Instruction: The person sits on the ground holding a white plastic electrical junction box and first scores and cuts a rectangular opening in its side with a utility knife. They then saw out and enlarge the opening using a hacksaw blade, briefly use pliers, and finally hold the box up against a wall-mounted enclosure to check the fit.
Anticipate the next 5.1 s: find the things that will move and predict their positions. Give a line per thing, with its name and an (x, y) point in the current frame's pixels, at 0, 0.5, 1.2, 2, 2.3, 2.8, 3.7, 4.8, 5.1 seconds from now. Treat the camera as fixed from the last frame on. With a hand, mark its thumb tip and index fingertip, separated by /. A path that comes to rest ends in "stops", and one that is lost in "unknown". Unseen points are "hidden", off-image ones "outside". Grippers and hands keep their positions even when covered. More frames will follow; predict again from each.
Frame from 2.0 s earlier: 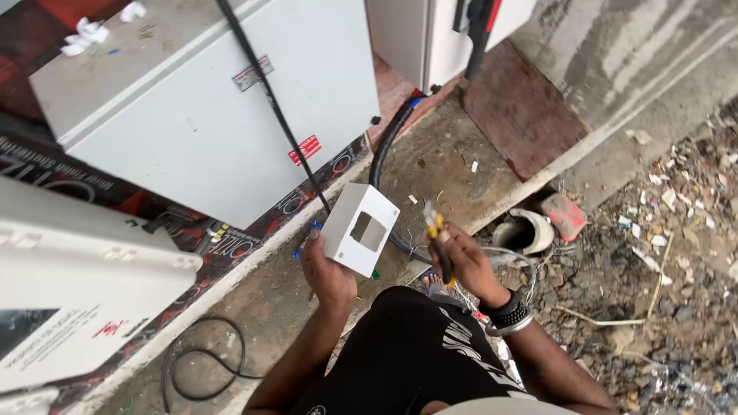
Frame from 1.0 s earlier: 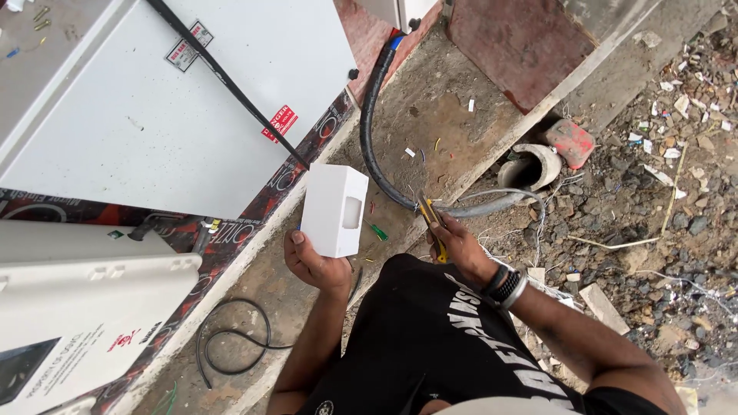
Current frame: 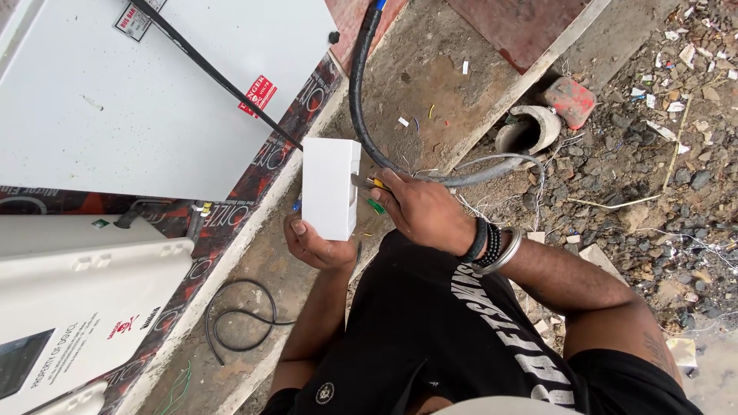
white plastic junction box cover: (331, 188) (340, 184) (325, 170) (338, 180) (347, 178) (319, 167) (317, 169) (339, 185) (316, 172)
yellow and black utility knife: (379, 186) (380, 195) (364, 196) (380, 183) (380, 185) (389, 185) (391, 189) (383, 187) (400, 199)
left hand: (302, 224)/(322, 211) (314, 218)/(329, 210) (298, 204)/(315, 196) (333, 191)/(298, 212) (326, 213)/(316, 206) (318, 181)/(278, 200) (313, 178)/(272, 193) (300, 208)/(324, 214) (259, 187)/(278, 181)
right hand: (376, 197)/(381, 174) (367, 221)/(386, 172) (355, 217)/(375, 182) (377, 194)/(384, 177) (378, 198)/(386, 178) (387, 202)/(390, 180) (383, 202)/(380, 176) (383, 202)/(383, 168) (400, 217)/(397, 190)

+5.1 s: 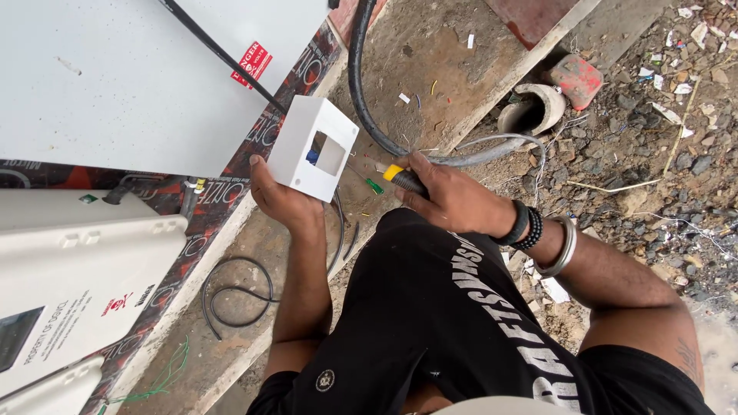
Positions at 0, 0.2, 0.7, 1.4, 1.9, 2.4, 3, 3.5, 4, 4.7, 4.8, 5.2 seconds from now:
white plastic junction box cover: (314, 148) (321, 148) (324, 144) (300, 134) (306, 149) (311, 145) (325, 150) (363, 161) (355, 170) (314, 161) (315, 161) (320, 159)
yellow and black utility knife: (401, 178) (383, 162) (370, 144) (387, 158) (361, 159) (418, 145) (392, 136) (384, 132) (368, 149) (378, 172) (378, 169) (365, 184)
left hand: (254, 161)/(273, 156) (265, 163)/(285, 165) (272, 162)/(296, 172) (242, 153)/(261, 150) (250, 176)/(283, 177) (252, 164)/(267, 154) (269, 170)/(287, 148) (302, 161)/(331, 154) (321, 157)/(334, 151) (270, 186)/(299, 184) (272, 188)/(302, 187) (279, 188)/(303, 186)
right hand: (400, 196)/(398, 167) (388, 179)/(390, 155) (380, 166)/(377, 133) (394, 173)/(388, 139) (372, 178)/(359, 137) (391, 168)/(404, 151) (368, 155)/(378, 141) (385, 148)/(390, 121) (365, 164)/(371, 129) (375, 179)/(380, 185) (375, 178)/(377, 168) (367, 200)/(363, 172)

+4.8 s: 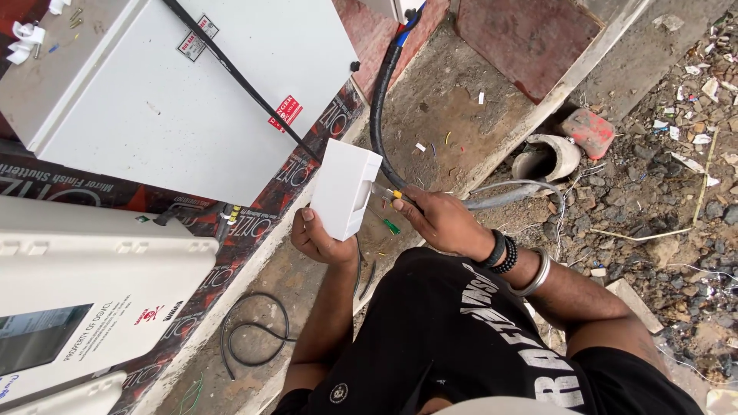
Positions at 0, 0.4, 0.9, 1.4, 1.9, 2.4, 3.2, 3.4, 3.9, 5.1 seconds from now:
white plastic junction box cover: (345, 189) (349, 188) (361, 196) (367, 197) (343, 178) (359, 175) (338, 158) (324, 166) (337, 176) (336, 179)
yellow and black utility knife: (400, 198) (388, 212) (394, 217) (406, 212) (414, 208) (398, 183) (398, 181) (408, 198) (375, 199) (398, 208)
left hand: (306, 211)/(331, 212) (311, 212)/(332, 212) (323, 213)/(345, 223) (326, 207)/(348, 223) (296, 189)/(321, 195) (323, 183)/(340, 191) (294, 173)/(310, 180) (274, 185)/(292, 181) (295, 199)/(319, 209) (299, 205)/(293, 198)
right hand: (397, 206)/(399, 197) (390, 226)/(386, 201) (392, 233)/(390, 198) (403, 223)/(408, 191) (410, 227)/(414, 204) (400, 198)/(405, 172) (406, 193)/(404, 164) (409, 210)/(405, 177) (393, 219)/(369, 191) (406, 212)/(396, 198)

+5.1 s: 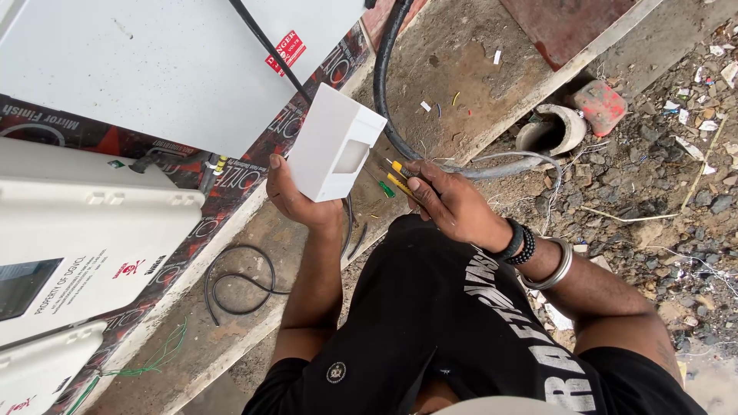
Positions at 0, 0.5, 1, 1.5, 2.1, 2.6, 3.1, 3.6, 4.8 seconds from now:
white plastic junction box cover: (336, 142) (340, 149) (355, 152) (347, 141) (319, 138) (328, 133) (341, 134) (338, 143) (346, 139)
yellow and black utility knife: (402, 179) (398, 169) (398, 167) (377, 176) (382, 165) (363, 175) (378, 177) (391, 166) (385, 176)
left hand: (293, 169)/(286, 160) (302, 178)/(294, 159) (307, 175)/(332, 189) (299, 166)/(326, 177) (298, 158)/(273, 152) (280, 154)/(295, 153) (281, 152)/(310, 166) (301, 166)/(297, 156) (295, 162)/(323, 178)
right hand: (412, 184)/(401, 167) (401, 182)/(402, 153) (397, 180)/(400, 153) (379, 186)/(380, 169) (389, 184)/(386, 143) (382, 204)/(363, 159) (393, 196)/(378, 159) (392, 182)/(383, 141) (383, 188)/(376, 149)

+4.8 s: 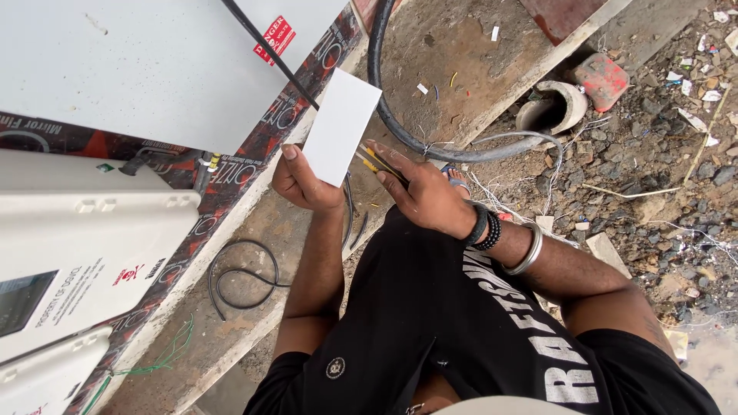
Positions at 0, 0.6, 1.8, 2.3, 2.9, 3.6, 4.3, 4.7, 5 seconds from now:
white plastic junction box cover: (341, 127) (338, 122) (340, 131) (340, 126) (309, 122) (330, 137) (342, 146) (347, 135) (330, 120)
yellow and black utility knife: (382, 165) (377, 168) (388, 165) (379, 168) (395, 176) (380, 169) (395, 163) (393, 152) (386, 163)
left hand: (289, 152)/(319, 168) (287, 149)/(318, 165) (296, 158)/(302, 151) (287, 154)/(319, 167) (246, 146)/(263, 120) (299, 170)/(275, 155) (289, 170)/(310, 167) (293, 159)/(314, 162) (266, 133)/(264, 119)
right hand: (381, 177)/(373, 137) (375, 183)/(373, 146) (389, 182)/(380, 139) (378, 182)/(374, 141) (395, 198)/(391, 161) (394, 197)/(372, 160) (412, 182)/(389, 148) (412, 172)/(392, 139) (405, 190)/(384, 153)

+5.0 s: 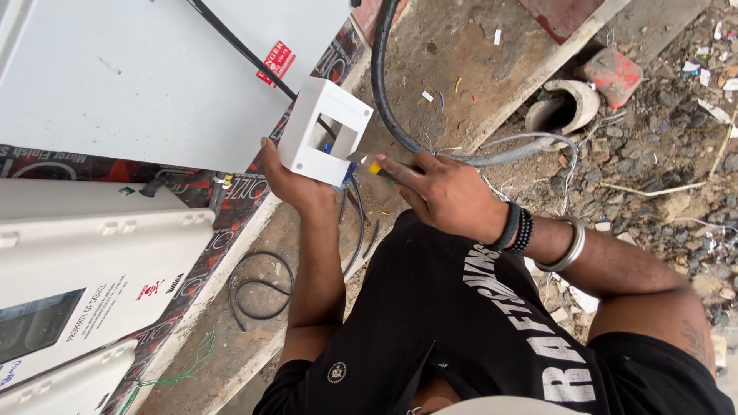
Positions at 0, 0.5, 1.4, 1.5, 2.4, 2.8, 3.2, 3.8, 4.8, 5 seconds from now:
white plastic junction box cover: (325, 131) (319, 137) (371, 151) (349, 168) (325, 294) (331, 306) (328, 304) (300, 218) (413, 53) (403, 44)
yellow and black utility knife: (382, 169) (442, 140) (427, 127) (396, 157) (404, 178) stops
long dark hacksaw blade: hidden hidden hidden (346, 204) (346, 204) (346, 204) (348, 198) (373, 162) (428, 24) (421, 31)
left hand: (264, 149)/(261, 135) (266, 151)/(280, 142) (344, 173)/(319, 158) (334, 183)/(328, 172) (297, 294)/(315, 292) (305, 301)/(325, 297) (302, 311)/(320, 306) (284, 222)/(290, 220) (378, 27)/(394, 40) (377, 30)/(381, 32)
right hand: (401, 195)/(377, 161) (430, 162)/(432, 121) (393, 154)/(402, 141) (363, 178)/(380, 148) (361, 199)/(364, 197) (354, 213)/(359, 209) (353, 209)/(360, 209) (404, 196)/(402, 200) (458, 126)/(472, 81) (456, 129)/(464, 81)

